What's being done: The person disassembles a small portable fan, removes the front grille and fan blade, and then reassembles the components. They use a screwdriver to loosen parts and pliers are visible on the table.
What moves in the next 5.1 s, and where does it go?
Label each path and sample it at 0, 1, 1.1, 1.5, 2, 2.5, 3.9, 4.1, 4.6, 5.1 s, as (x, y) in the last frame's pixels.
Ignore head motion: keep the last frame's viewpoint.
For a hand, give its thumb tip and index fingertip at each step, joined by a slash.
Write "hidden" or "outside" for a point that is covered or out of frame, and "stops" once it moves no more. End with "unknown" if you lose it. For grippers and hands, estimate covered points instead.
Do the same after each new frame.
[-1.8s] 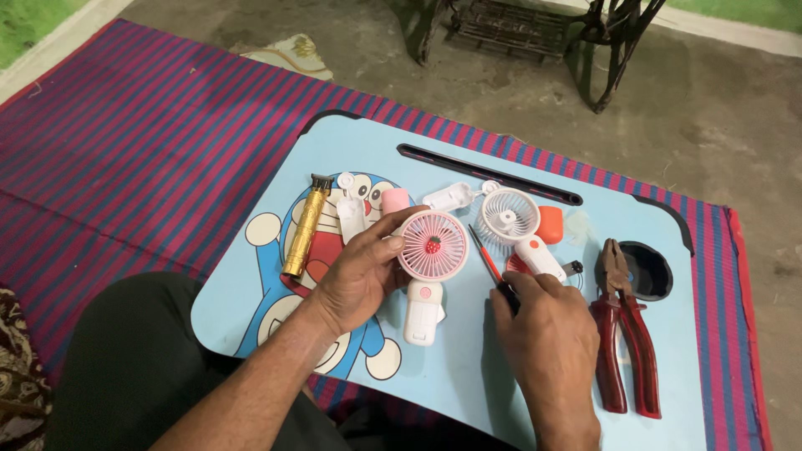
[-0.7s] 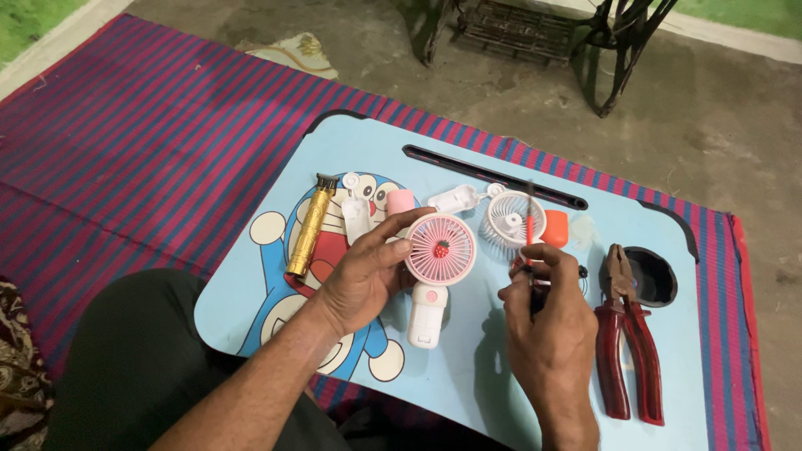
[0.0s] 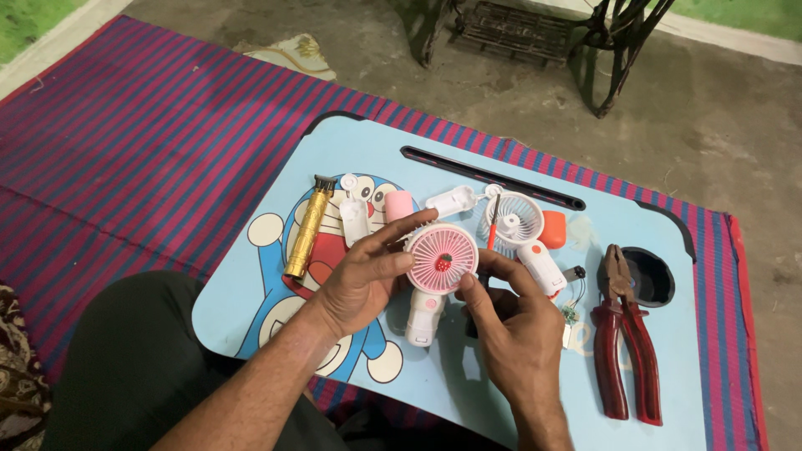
pink and white handheld fan: (439, 268) (438, 267) (439, 266) (442, 268) (441, 268) (441, 268) (442, 265) (441, 265) (445, 268) (453, 253)
left hand: (409, 260)/(431, 217) (404, 248)/(433, 224) (405, 248)/(434, 225) (410, 261)/(432, 223) (422, 282)/(423, 228) (427, 296)/(441, 224) (413, 287)/(441, 220) (408, 282)/(439, 220) (407, 271)/(440, 220) (414, 272)/(433, 218)
right hand: (463, 280)/(475, 256) (465, 280)/(471, 256) (465, 280)/(472, 256) (468, 281)/(476, 254) (464, 276)/(483, 245) (438, 286)/(476, 245) (438, 294)/(487, 245) (454, 282)/(486, 247) (467, 278)/(484, 249) (458, 276)/(503, 251)

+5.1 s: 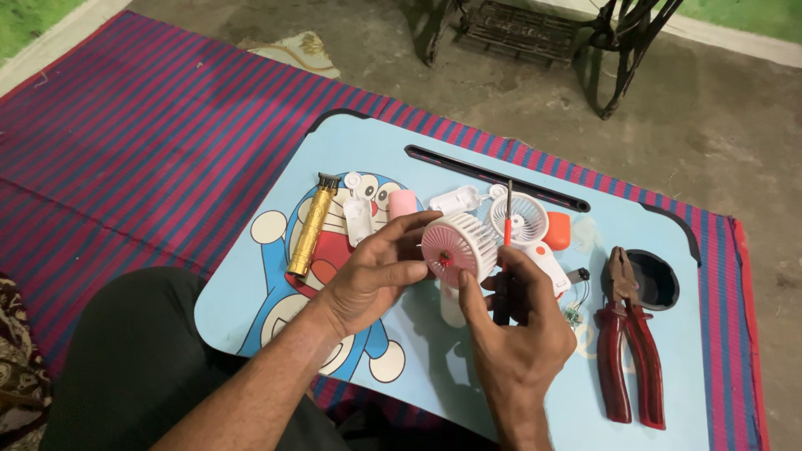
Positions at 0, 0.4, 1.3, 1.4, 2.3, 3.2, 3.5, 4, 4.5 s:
pink and white handheld fan: (459, 253) (452, 250) (438, 258) (438, 257) (433, 248) (421, 248) stops
red and black screwdriver: (505, 257) (500, 256) (481, 254) (480, 255) (560, 270) (564, 287) (551, 294) (542, 298) (531, 301)
left hand: (419, 272)/(439, 217) (412, 258)/(433, 218) (415, 270)/(438, 227) (418, 270)/(434, 226) (424, 275)/(428, 225) (433, 291)/(425, 216) (435, 287)/(423, 214) (439, 287)/(431, 212) (438, 288)/(429, 213)
right hand: (464, 276)/(509, 251) (457, 282)/(500, 252) (456, 285)/(483, 253) (455, 284)/(481, 253) (574, 301)/(563, 232) (494, 281)/(528, 266) (485, 280)/(496, 274) (486, 275)/(485, 268) (479, 275)/(477, 275)

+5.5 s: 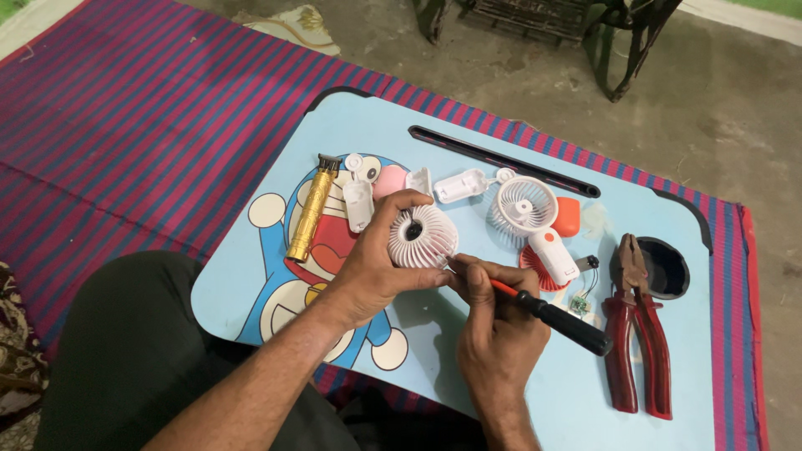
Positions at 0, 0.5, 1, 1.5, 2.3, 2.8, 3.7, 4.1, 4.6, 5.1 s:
right hand: (476, 270)/(480, 272) (478, 272)/(478, 274) (476, 271)/(477, 273) (472, 271)/(476, 270) (466, 270)/(468, 271) (466, 269)/(468, 267) (466, 268)/(468, 260) (469, 271)/(468, 262) (469, 271)/(468, 264) (467, 271)/(476, 267)

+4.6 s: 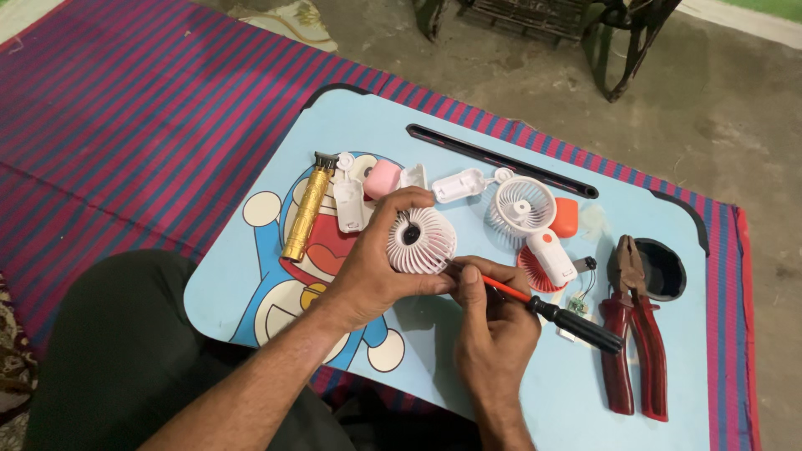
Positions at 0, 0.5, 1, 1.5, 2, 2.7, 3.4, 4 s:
red and black screwdriver: (535, 303) (533, 304) (531, 305) (529, 303) (524, 307) (508, 312) (528, 311) (542, 320)
right hand: (470, 275)/(469, 266) (468, 275)/(477, 270) (466, 274)/(476, 274) (463, 274)/(472, 272) (460, 274)/(466, 274) (451, 277)/(461, 274) (464, 273)/(474, 275) (489, 266)/(484, 252)

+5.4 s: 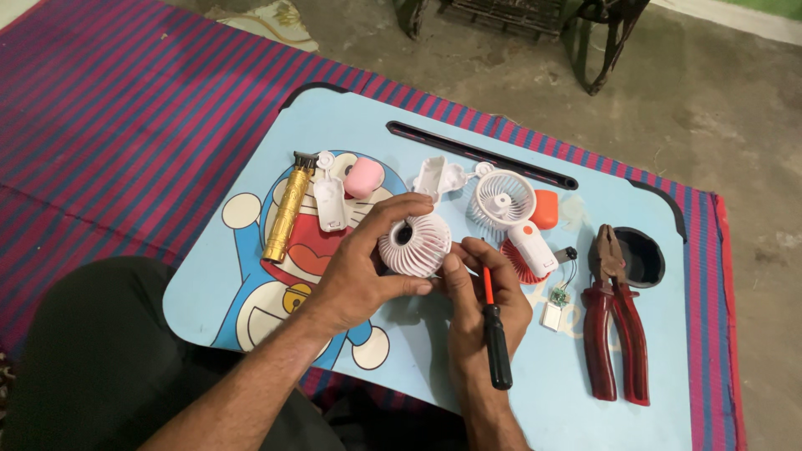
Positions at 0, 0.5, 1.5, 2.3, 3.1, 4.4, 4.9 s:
pink and white handheld fan: (416, 241) (417, 234) (408, 225) (416, 228) stops
red and black screwdriver: (491, 313) (487, 313) (481, 317) (568, 294) (541, 280) (536, 277) (536, 277)
left hand: (429, 297)/(430, 210) (426, 293)/(424, 202) (423, 266)/(392, 188) (426, 274)/(407, 194) (427, 279)/(409, 198) (430, 280)/(408, 202) (432, 281)/(417, 200)
right hand: (452, 261)/(466, 244) (444, 265)/(465, 247) (440, 269)/(456, 253) (498, 260)/(492, 257) (482, 257)/(481, 258) (492, 258)/(478, 253) (491, 259)/(481, 254)

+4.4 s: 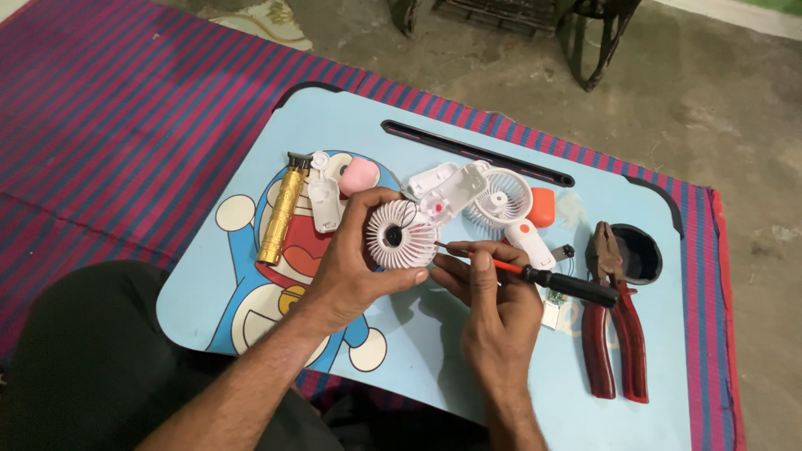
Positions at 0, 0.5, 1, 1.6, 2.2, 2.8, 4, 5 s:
red and black screwdriver: (529, 273) (528, 273) (525, 271) (522, 273) (511, 270) (522, 271) (477, 298) (458, 300)
right hand: (484, 255)/(470, 250) (483, 256)/(473, 251) (482, 254)/(469, 251) (476, 255)/(464, 254) (467, 254)/(455, 254) (478, 252)/(448, 250) (459, 274)/(453, 251) (479, 301)/(446, 255)

